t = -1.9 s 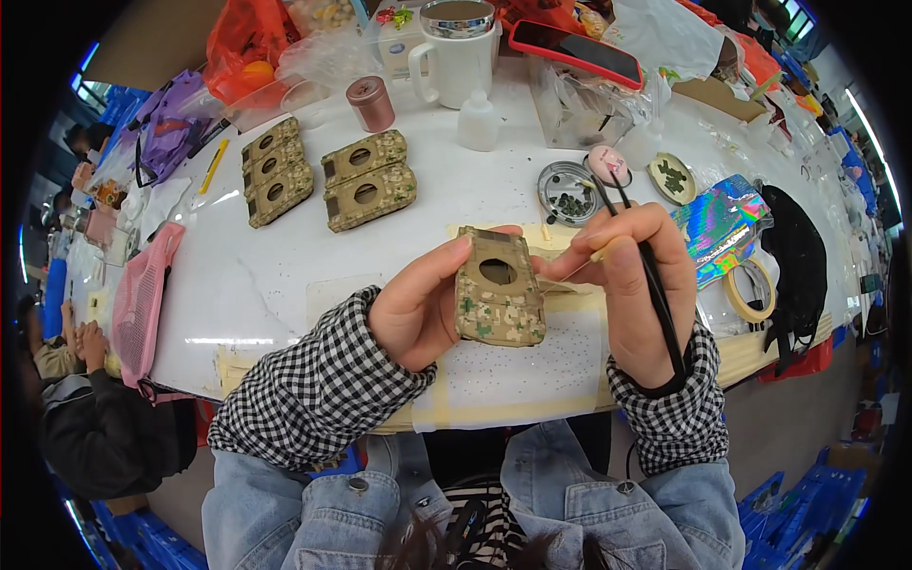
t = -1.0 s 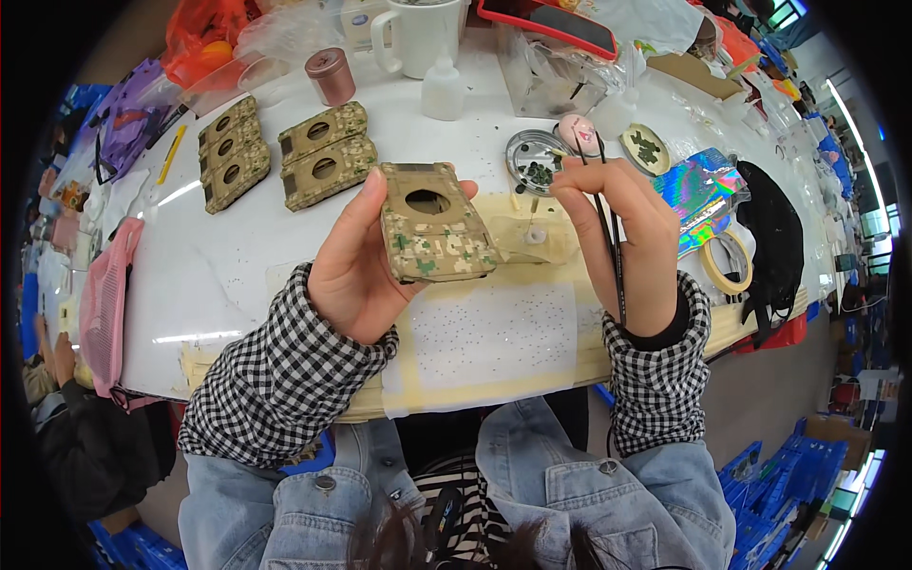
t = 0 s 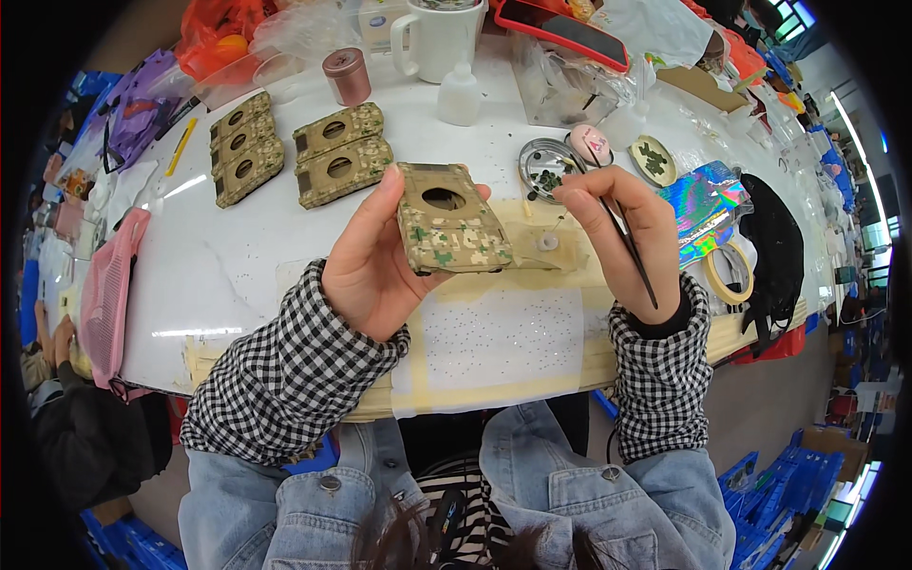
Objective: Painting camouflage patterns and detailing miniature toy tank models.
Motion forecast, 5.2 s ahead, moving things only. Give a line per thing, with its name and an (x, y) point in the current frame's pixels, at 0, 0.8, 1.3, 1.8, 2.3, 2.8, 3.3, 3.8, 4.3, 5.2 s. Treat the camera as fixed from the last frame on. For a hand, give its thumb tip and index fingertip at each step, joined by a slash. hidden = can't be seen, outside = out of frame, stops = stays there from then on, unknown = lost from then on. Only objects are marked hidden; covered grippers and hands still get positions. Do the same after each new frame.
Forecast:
camouflage toy tank hull: (449, 217) (441, 240) (433, 244) (439, 245) (437, 244) (439, 244) (465, 237) stops
black tweezers: (618, 228) (645, 315) (640, 294) (641, 294) (643, 295) (650, 289) (677, 220) (653, 221) (647, 230) (646, 230)
left hand: (379, 169)/(458, 174) (376, 176)/(462, 177) (367, 176)/(452, 180) (370, 177)/(464, 183) (368, 175)/(461, 182) (373, 178)/(464, 183) (407, 184)/(479, 188) (412, 189)/(483, 199) stops
right hand: (566, 203)/(572, 198) (614, 317)/(609, 302) (612, 296)/(609, 296) (612, 295)/(610, 297) (614, 295)/(611, 297) (630, 283)/(624, 289) (648, 211)/(629, 222) (573, 236)/(576, 228) (560, 245)/(568, 234) (565, 241)/(571, 231)

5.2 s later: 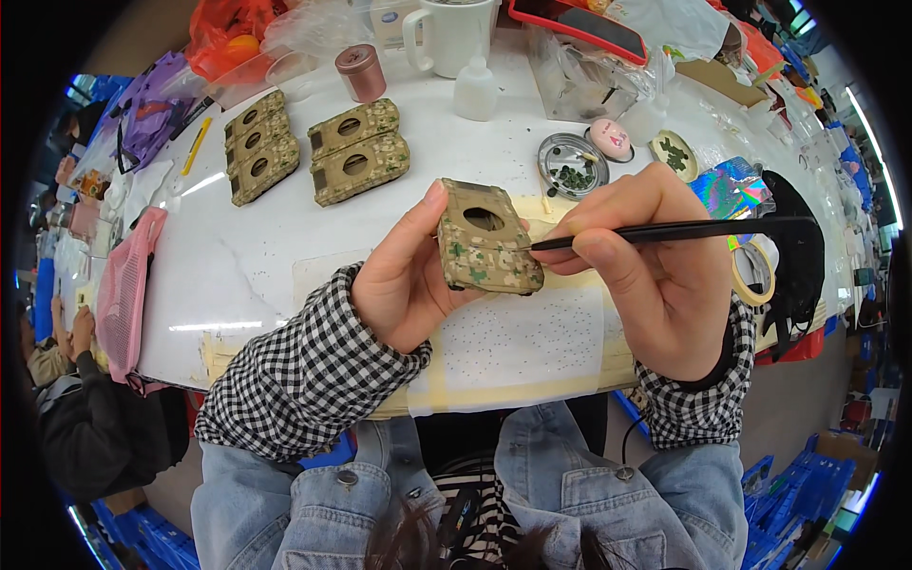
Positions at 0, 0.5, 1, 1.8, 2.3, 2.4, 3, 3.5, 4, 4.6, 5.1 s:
camouflage toy tank hull: (487, 237) (487, 238) (486, 236) (478, 232) (475, 231) (474, 231) (479, 268) (479, 267) (478, 269) (451, 252) (443, 231)
black tweezers: (667, 231) (663, 234) (663, 232) (714, 239) (628, 272) (630, 269) (636, 258) (632, 257) (679, 249) (637, 255) (662, 295)
small needle applicator with tan handle: (578, 246) (578, 246) (578, 246) (578, 246) (580, 243) (581, 241) (570, 251) (566, 251) (627, 229) (589, 232) (588, 232)
left hand: (424, 182)/(504, 195) (425, 182)/(504, 197) (423, 180)/(503, 197) (419, 186)/(498, 196) (422, 188)/(499, 196) (423, 189)/(499, 198) (448, 206)/(521, 222) (449, 211)/(521, 223) (448, 204)/(521, 220) (421, 195)/(499, 200) (406, 179)/(489, 184)
right hand: (583, 241)/(589, 230) (576, 244)/(584, 231) (578, 245)/(585, 233) (675, 217)/(664, 200) (589, 253)/(597, 233) (593, 252)/(599, 235) (602, 237)/(578, 230) (592, 237)/(577, 236) (646, 216)/(634, 215) (597, 229)/(611, 218) (639, 296)/(658, 220)

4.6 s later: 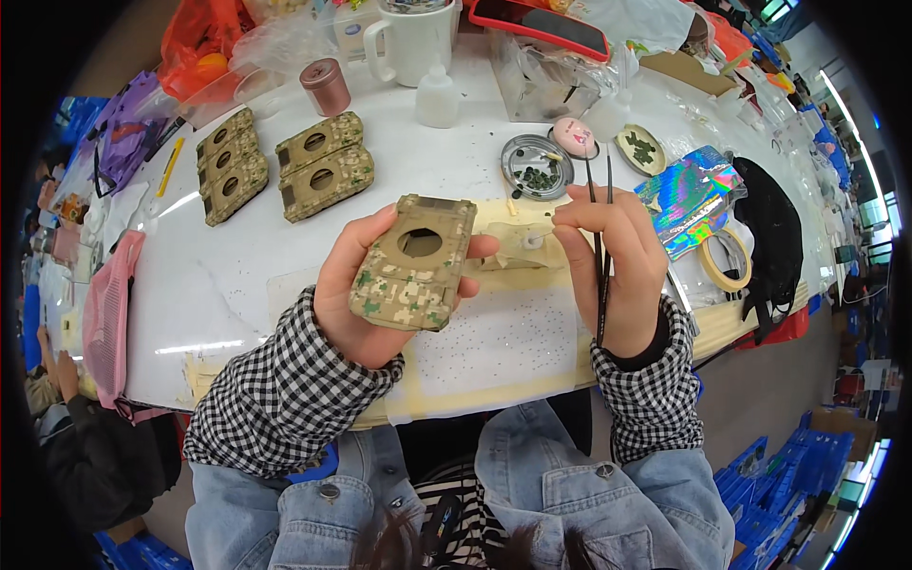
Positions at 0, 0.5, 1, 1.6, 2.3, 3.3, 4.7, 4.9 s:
camouflage toy tank hull: (415, 261) (408, 240) (410, 241) (416, 242) hidden (417, 242) hidden hidden
black tweezers: (603, 251) (629, 289) (569, 296) (565, 296) (559, 296) stops
left hand: (383, 207)/(459, 206) (368, 192)/(451, 191) (368, 189)/(443, 192) (369, 190)/(453, 190) unknown
right hand: (560, 227)/(573, 215) (605, 292)/(622, 214) (532, 310)/(535, 306) unknown

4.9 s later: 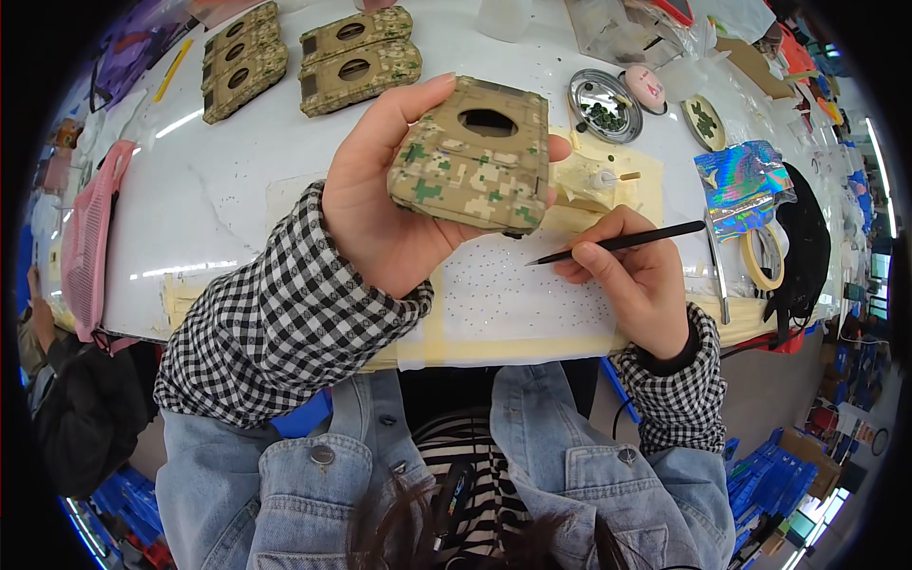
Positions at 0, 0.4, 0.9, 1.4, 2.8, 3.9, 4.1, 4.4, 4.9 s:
black tweezers: (618, 244) (617, 244) (617, 243) (618, 242) (600, 323) (625, 281) (622, 284) (613, 294) (615, 293)

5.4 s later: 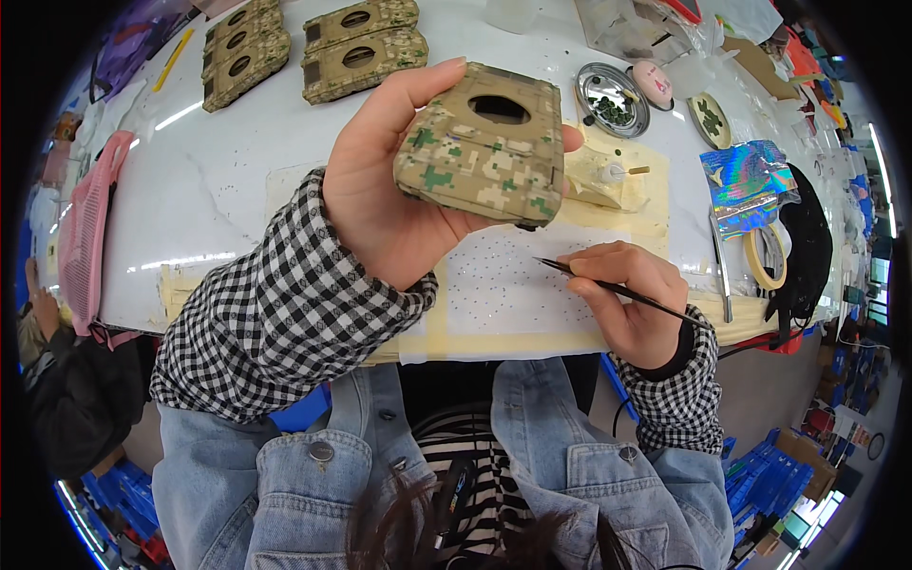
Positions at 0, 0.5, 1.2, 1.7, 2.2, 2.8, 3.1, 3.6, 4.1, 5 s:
camouflage toy tank hull: (484, 141) (493, 150) (497, 218) (505, 247) (499, 236) (436, 205) (396, 198) (451, 238) (539, 293) (523, 270)
black tweezers: (621, 289) (653, 270) (692, 278) (716, 242) (729, 234) (736, 227) (730, 224) (735, 223) (749, 226) (748, 228)
left hand: (437, 61)/(543, 90) (447, 65)/(542, 94) (478, 108)/(573, 163) (500, 118)/(572, 188) (480, 123)/(577, 172) (433, 93)/(569, 201) (385, 97)/(549, 215) (433, 117)/(566, 213) (544, 344)/(602, 230) (491, 303)/(594, 264)
right hand: (568, 287)/(585, 270) (607, 261)/(612, 251) (627, 260)/(669, 219) (673, 237)/(687, 206) (702, 236)/(700, 206) (728, 224)/(708, 201) (713, 214)/(697, 200) (725, 220)/(702, 200) (745, 228)/(720, 203) (742, 230)/(711, 221)

